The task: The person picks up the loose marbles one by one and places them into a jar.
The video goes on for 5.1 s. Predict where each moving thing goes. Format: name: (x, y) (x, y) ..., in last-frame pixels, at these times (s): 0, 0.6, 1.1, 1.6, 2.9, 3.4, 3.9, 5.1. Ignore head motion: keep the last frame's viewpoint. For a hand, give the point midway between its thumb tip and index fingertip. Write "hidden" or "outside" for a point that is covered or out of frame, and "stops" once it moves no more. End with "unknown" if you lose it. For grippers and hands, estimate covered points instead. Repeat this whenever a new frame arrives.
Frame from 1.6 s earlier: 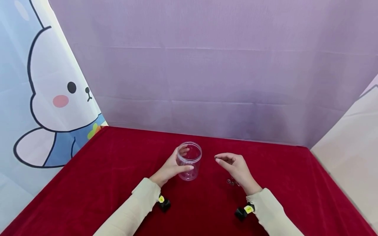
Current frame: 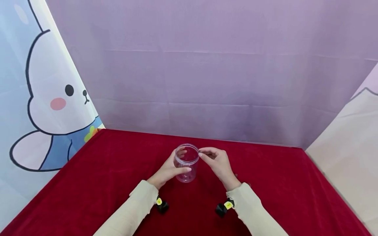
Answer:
right hand: (198, 152) (197, 150) (196, 150) (196, 150) (204, 159) (214, 167) (226, 171) (236, 170)

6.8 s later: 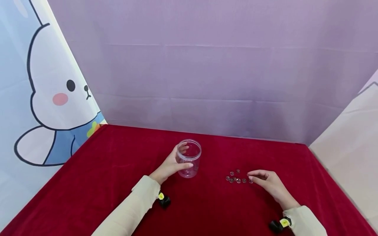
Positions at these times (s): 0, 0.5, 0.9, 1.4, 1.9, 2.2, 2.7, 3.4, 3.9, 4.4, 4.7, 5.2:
clear glass marble: (250, 181) (250, 181) (250, 181) (250, 181) (251, 180) (251, 180) (251, 179) (251, 178) (252, 177) (252, 173) (249, 171) (242, 167)
right hand: (248, 176) (249, 178) (249, 178) (249, 180) (248, 180) (248, 180) (249, 179) (249, 178) (250, 177) (251, 173) (248, 171) (241, 168)

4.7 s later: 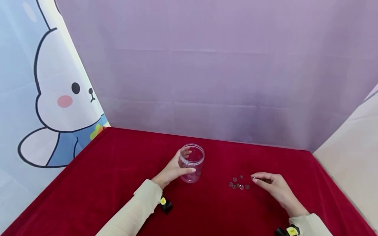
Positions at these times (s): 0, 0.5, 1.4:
clear glass marble: (253, 178) (246, 173) (236, 168)
right hand: (251, 177) (244, 174) (234, 169)

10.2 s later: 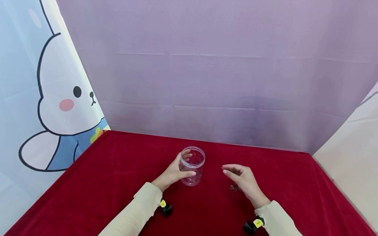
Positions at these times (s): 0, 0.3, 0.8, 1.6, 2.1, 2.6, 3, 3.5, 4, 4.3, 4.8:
right hand: (222, 169) (226, 171) (232, 174) (245, 174) (244, 177) (242, 178) (240, 179) stops

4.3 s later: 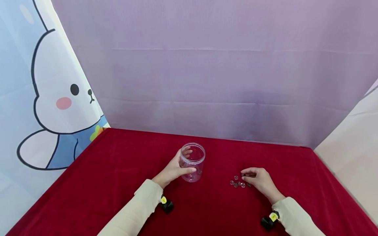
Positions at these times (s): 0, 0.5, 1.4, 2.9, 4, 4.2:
clear glass marble: (243, 174) (243, 174) (242, 173) (243, 171) (237, 170) (236, 169)
right hand: (241, 177) (241, 176) (241, 175) (242, 172) (236, 169) (235, 169)

